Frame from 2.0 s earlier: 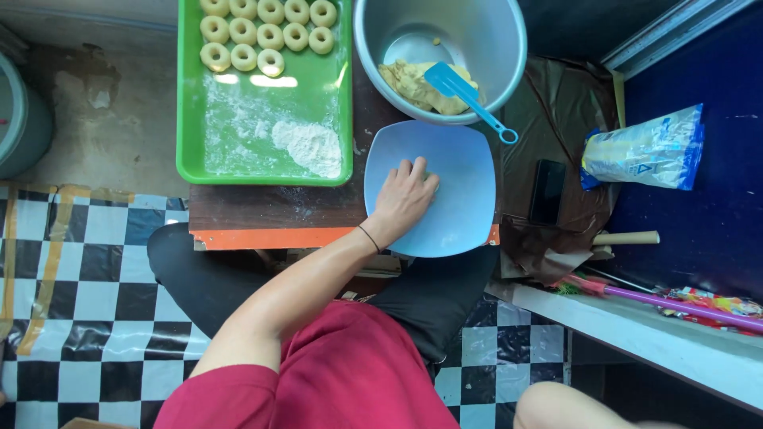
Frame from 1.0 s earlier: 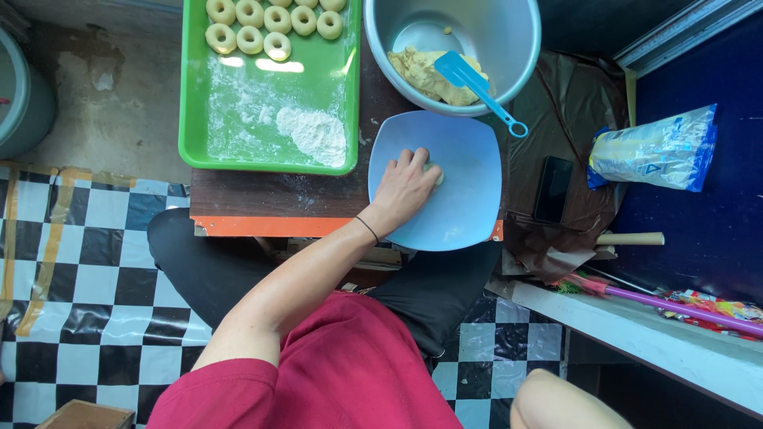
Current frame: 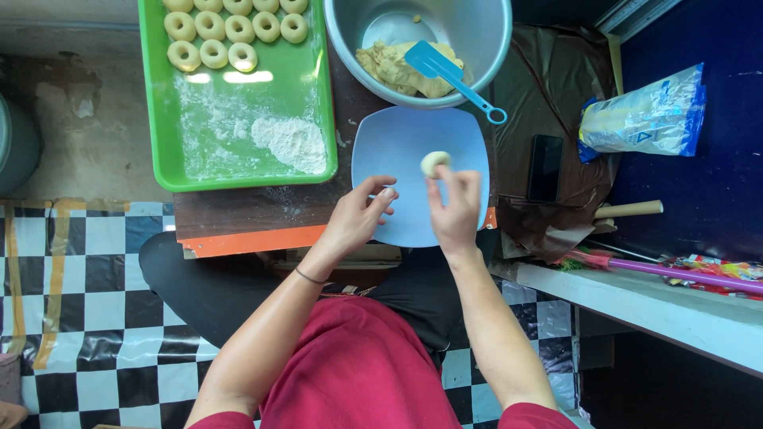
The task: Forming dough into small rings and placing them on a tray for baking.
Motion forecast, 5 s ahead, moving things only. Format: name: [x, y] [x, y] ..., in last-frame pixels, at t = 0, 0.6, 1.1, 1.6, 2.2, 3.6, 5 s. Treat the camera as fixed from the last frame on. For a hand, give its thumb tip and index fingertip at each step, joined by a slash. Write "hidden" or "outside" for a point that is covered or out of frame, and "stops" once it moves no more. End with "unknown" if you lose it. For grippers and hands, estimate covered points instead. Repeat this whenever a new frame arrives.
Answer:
small dough ring: [436, 164] [437, 169] [437, 174] [416, 212] [470, 168] [414, 204] [396, 210]
left hand: [390, 192]/[395, 184] [379, 204]/[386, 197] [389, 209]/[396, 204] [414, 210]/[417, 193] [383, 193]/[389, 182] [407, 199]/[412, 180] [398, 180]/[408, 192]
right hand: [427, 183]/[433, 168] [455, 168]/[455, 165] [429, 186]/[436, 176] [418, 218]/[415, 214] [442, 183]/[456, 172] [423, 200]/[421, 182] [405, 237]/[394, 220]

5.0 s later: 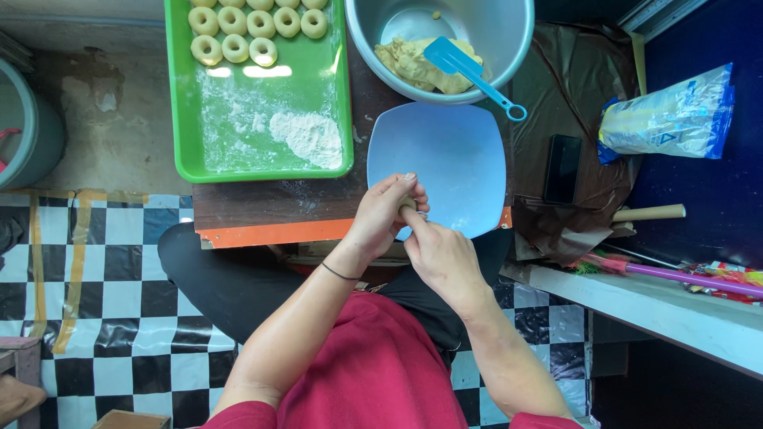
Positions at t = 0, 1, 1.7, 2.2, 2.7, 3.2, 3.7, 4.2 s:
small dough ring: [408, 205] hidden [426, 203] [408, 188] [434, 197] [432, 201] [428, 199] [420, 196]
left hand: [411, 175]/[420, 187] [407, 172]/[423, 180] [450, 200]/[450, 194] [419, 172]/[427, 181] [432, 190]/[440, 182] [425, 191]/[432, 206] [413, 185]/[429, 195] [406, 181]/[421, 194]
right hand: [417, 232]/[405, 215] [405, 237]/[398, 204] [416, 235]/[419, 236] [415, 226]/[405, 208] [432, 199]/[436, 188] [438, 196]/[435, 179] [436, 202]/[435, 178] [441, 202]/[442, 188]

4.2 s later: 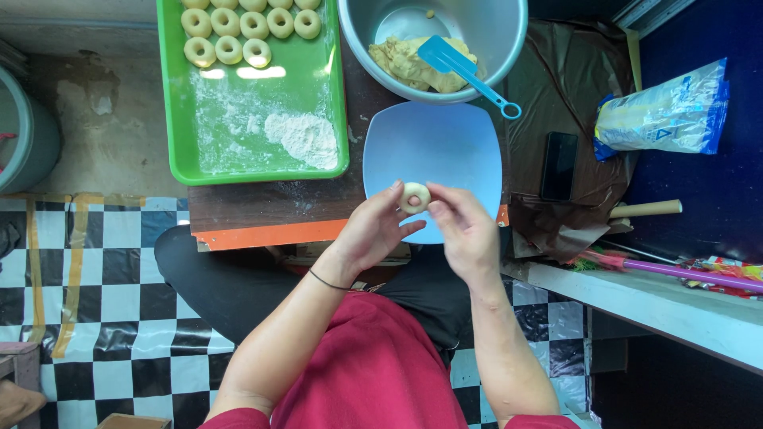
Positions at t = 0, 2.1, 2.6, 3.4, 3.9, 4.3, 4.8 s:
small dough ring: [414, 198] [419, 173] [433, 179] [427, 183] [431, 177] [409, 189] [411, 213]
left hand: [400, 183]/[415, 195] [414, 167]/[422, 177] [425, 158]/[440, 172] [415, 167]/[428, 186] [428, 176]/[438, 166] [388, 157]/[407, 146] [421, 218]/[432, 195]

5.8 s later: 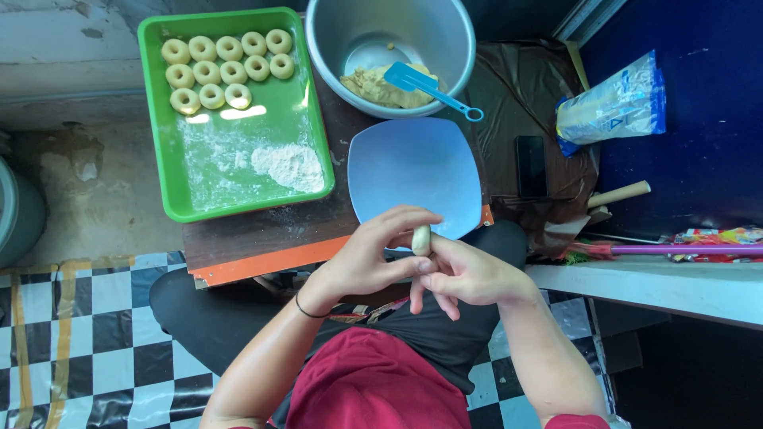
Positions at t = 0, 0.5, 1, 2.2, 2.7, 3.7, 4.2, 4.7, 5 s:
small dough ring: [421, 240] [398, 204] [414, 204] [419, 206] [417, 209] [408, 216] [408, 213] [427, 214] [419, 215]
left hand: [430, 264]/[439, 221] [395, 198]/[406, 174] [415, 199]/[415, 190] [412, 203]/[414, 191] [416, 205]/[417, 189] [389, 189]/[424, 196] [400, 195]/[422, 196] [416, 216]/[420, 199] [407, 210]/[412, 192]
right hand: [426, 281]/[418, 269] [424, 205]/[419, 191] [423, 203]/[426, 191] [426, 212]/[427, 192] [422, 214]/[422, 192] [421, 229]/[412, 214] [401, 248]/[393, 220] [427, 218]/[426, 206] [427, 214]/[426, 198]

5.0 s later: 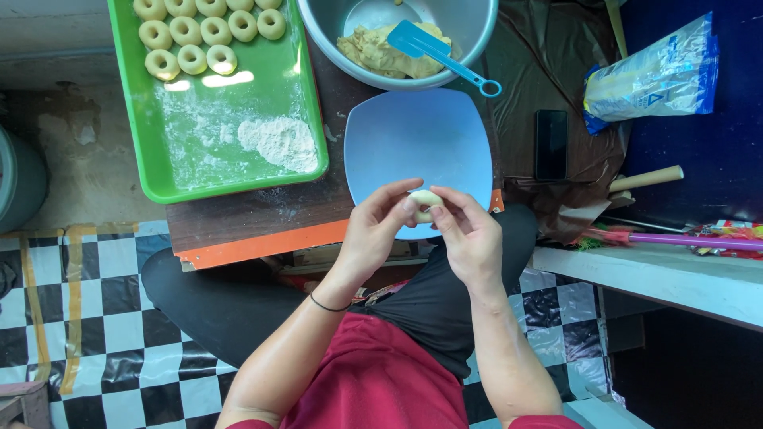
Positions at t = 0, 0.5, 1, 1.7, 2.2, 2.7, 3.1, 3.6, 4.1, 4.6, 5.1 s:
small dough ring: [424, 205] [409, 161] [418, 153] [406, 165] [408, 164] [418, 164] [418, 157] [447, 146] [482, 143] stops
left hand: [410, 201]/[418, 180] [354, 195]/[358, 177] [338, 198]/[344, 187] [342, 199]/[347, 189] stops
right hand: [433, 206]/[433, 187] [449, 183]/[456, 156] [415, 154]/[413, 135] [404, 175]/[394, 155] [399, 181]/[408, 163] [411, 177]/[417, 166] [414, 179]/[421, 162] [433, 171]/[442, 158] [457, 157]/[461, 150] [469, 157]/[471, 151] [471, 160]/[471, 156]

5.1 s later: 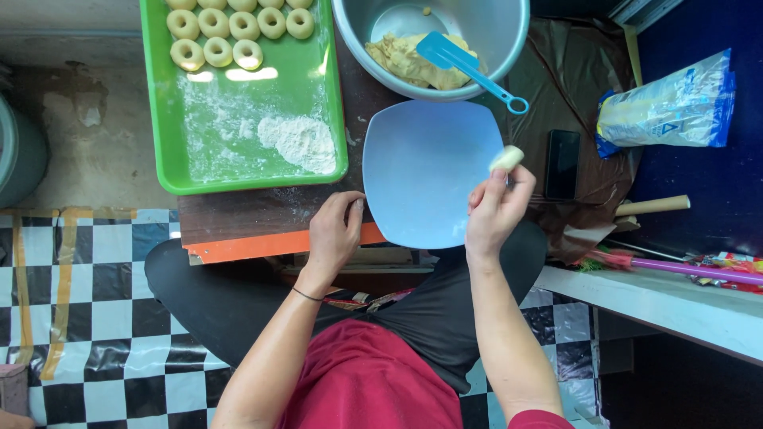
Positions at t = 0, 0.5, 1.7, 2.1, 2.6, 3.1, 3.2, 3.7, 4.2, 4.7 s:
small dough ring: [505, 161] [408, 197] [425, 212] [405, 221] [412, 221] [419, 221] [410, 211] [402, 213] [432, 219] [432, 225]
left hand: [357, 202]/[364, 197] [384, 209]/[384, 182] [416, 206]/[418, 195] [388, 186]/[421, 190] [416, 192]/[430, 210] [443, 211]/[444, 215] [430, 202]/[435, 205] [374, 165]/[427, 182] [436, 218]/[434, 209] [421, 210]/[430, 224]
right hand: [490, 173]/[489, 168] [420, 197]/[413, 196] [431, 213]/[432, 191] [407, 227]/[408, 200] [402, 265]/[400, 218] [406, 259]/[406, 255] [409, 257]/[403, 240] [439, 224]/[432, 210] [437, 218]/[432, 203] [432, 222]/[433, 205]

